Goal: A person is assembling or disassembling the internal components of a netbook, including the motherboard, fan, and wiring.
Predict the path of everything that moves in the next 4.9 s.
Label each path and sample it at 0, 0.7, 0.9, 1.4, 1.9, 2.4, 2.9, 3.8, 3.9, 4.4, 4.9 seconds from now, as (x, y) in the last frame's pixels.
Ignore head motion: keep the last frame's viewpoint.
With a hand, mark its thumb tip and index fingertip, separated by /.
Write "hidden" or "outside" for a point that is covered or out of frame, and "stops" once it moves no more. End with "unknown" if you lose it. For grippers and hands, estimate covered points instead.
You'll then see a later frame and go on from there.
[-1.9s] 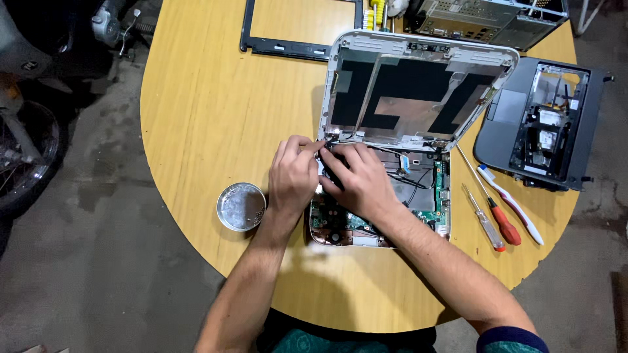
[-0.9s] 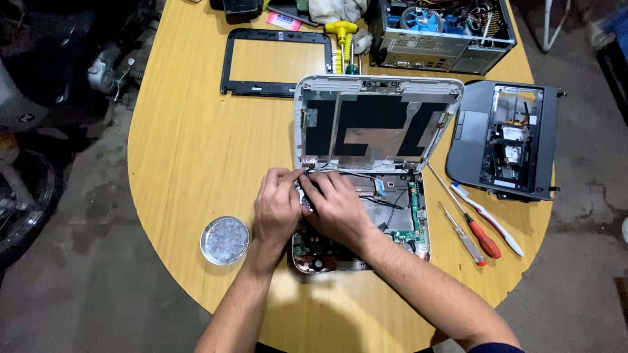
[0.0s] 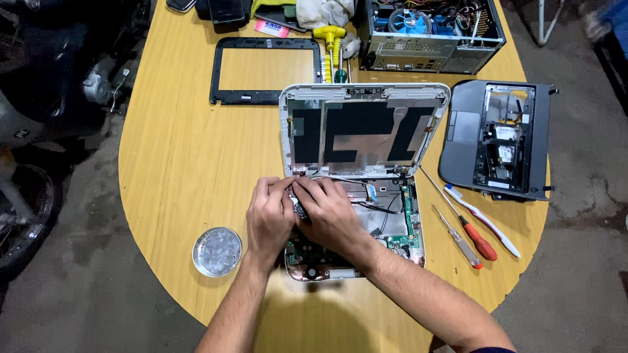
thin black strip with a silver-white tip: hidden hidden hidden hidden hidden (454, 99) (454, 99) hidden hidden hidden (526, 126)
right hand: (294, 213)/(293, 184) (294, 211)/(294, 180) (294, 213)/(295, 180) (295, 212)/(296, 184) (295, 215)/(296, 186) (319, 236)/(313, 217) (446, 235)/(445, 230) (449, 115)/(441, 109) (446, 114)/(441, 109) (433, 103)/(434, 99) (523, 138)/(529, 127)

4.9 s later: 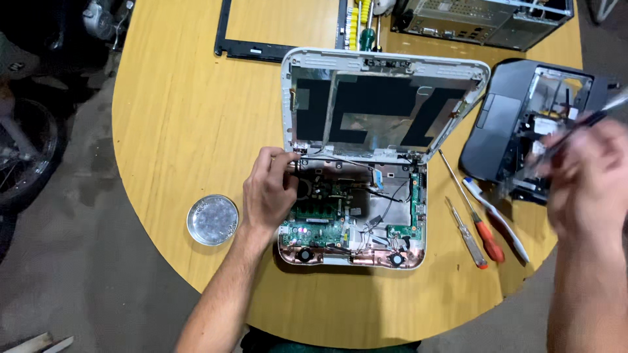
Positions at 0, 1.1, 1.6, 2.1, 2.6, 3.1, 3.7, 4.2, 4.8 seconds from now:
thin black strip with a silver-white tip: (581, 126) (466, 114) stops
black netbook cable: (297, 166) hidden (295, 169) (294, 170) (291, 168) (291, 168) (289, 168) (285, 169) (280, 160)
left hand: (284, 175)/(294, 156) (289, 173)/(296, 158) (283, 175)/(293, 156) (278, 173)/(290, 157) (280, 173)/(292, 158) (282, 171)/(291, 155) (280, 172)/(290, 161) (277, 170)/(285, 161) (280, 170)/(282, 149)
right hand: (572, 139)/(582, 126) outside (424, 290)/(412, 263) (411, 265)/(409, 253) (398, 201)/(399, 199) (310, 196)/(298, 180) (298, 173)/(283, 146) (282, 151)/(270, 119) (284, 142)/(274, 113)

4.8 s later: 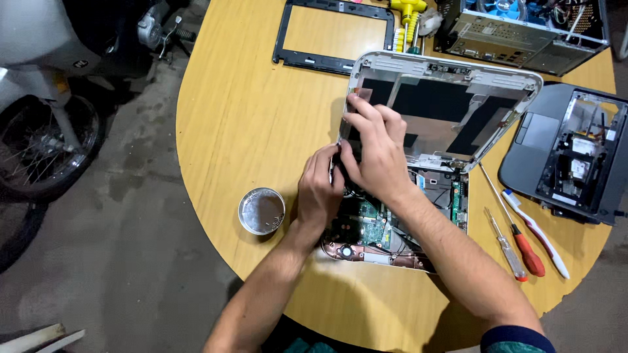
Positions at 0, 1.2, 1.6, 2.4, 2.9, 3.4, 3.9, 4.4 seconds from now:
left hand: (333, 168)/(338, 148) (338, 147)/(334, 142) (328, 156)/(329, 145) (339, 158)/(337, 156) (343, 155)/(338, 152) (338, 150)/(337, 139) stops
right hand: (346, 140)/(345, 111) (345, 167)/(353, 165) (348, 165)/(356, 165) (363, 182)/(363, 174) (353, 186)/(355, 176) (349, 177)/(344, 163) (353, 170)/(349, 157) (350, 168)/(352, 162)

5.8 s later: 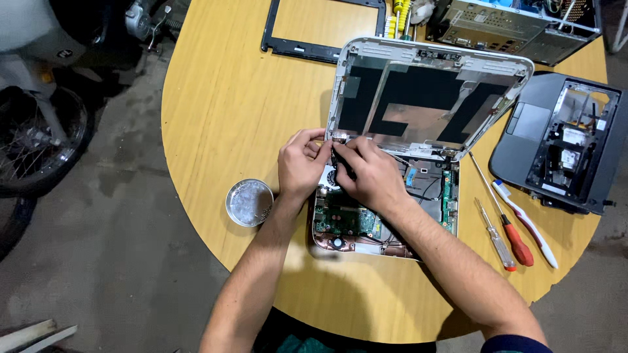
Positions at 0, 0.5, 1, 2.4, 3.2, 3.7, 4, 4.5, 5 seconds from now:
left hand: (327, 143)/(324, 131) (327, 141)/(325, 132) (328, 141)/(324, 132) (328, 143)/(326, 132) (336, 151)/(328, 147) (334, 156)/(328, 154) (333, 155)/(330, 152) (331, 145)/(327, 143) (327, 140)/(326, 131)
right hand: (341, 164)/(335, 147) (341, 164)/(336, 148) (341, 163)/(349, 164) (341, 164)/(336, 153) stops

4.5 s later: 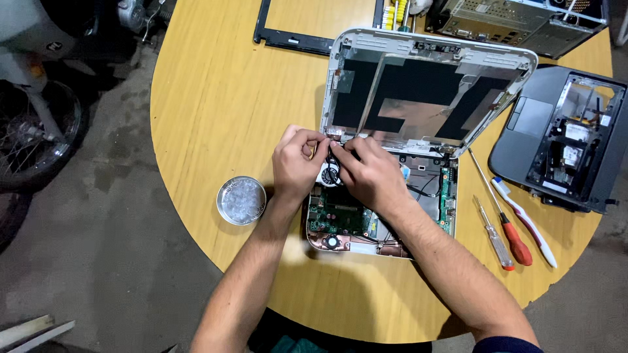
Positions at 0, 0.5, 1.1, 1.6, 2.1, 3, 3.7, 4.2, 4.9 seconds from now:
left hand: (326, 142)/(321, 140) (322, 136)/(320, 128) (323, 132)/(321, 124) (322, 132)/(326, 131) (322, 132)/(326, 130) (326, 140)/(322, 137) (327, 142)/(326, 137) (329, 148)/(325, 139) (333, 146)/(324, 132)
right hand: (346, 161)/(334, 149) (345, 161)/(334, 149) (346, 160)/(334, 149) (346, 160)/(334, 148) (345, 160)/(334, 149) (343, 161)/(335, 149) (344, 160)/(334, 149) (346, 154)/(340, 149) (336, 191)/(330, 182)

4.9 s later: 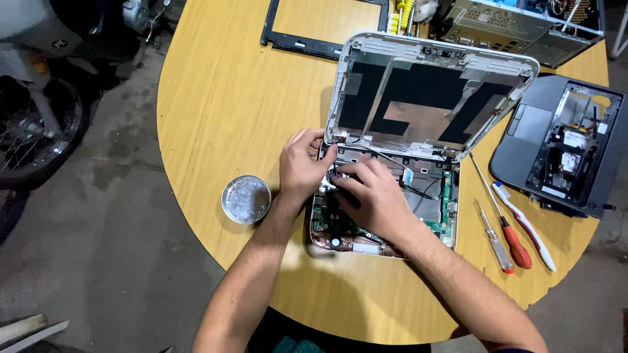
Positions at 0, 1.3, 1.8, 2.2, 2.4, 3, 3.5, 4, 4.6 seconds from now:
black netbook cable: (332, 163) (334, 153) (335, 152) (325, 149) stops
right hand: (340, 192)/(334, 182) (337, 191)/(336, 157) (339, 189)/(345, 169) (347, 168)/(344, 168) (348, 169)/(343, 167) (376, 174)/(370, 168) (351, 190)/(350, 183) (358, 188)/(354, 179) (362, 202)/(355, 193)

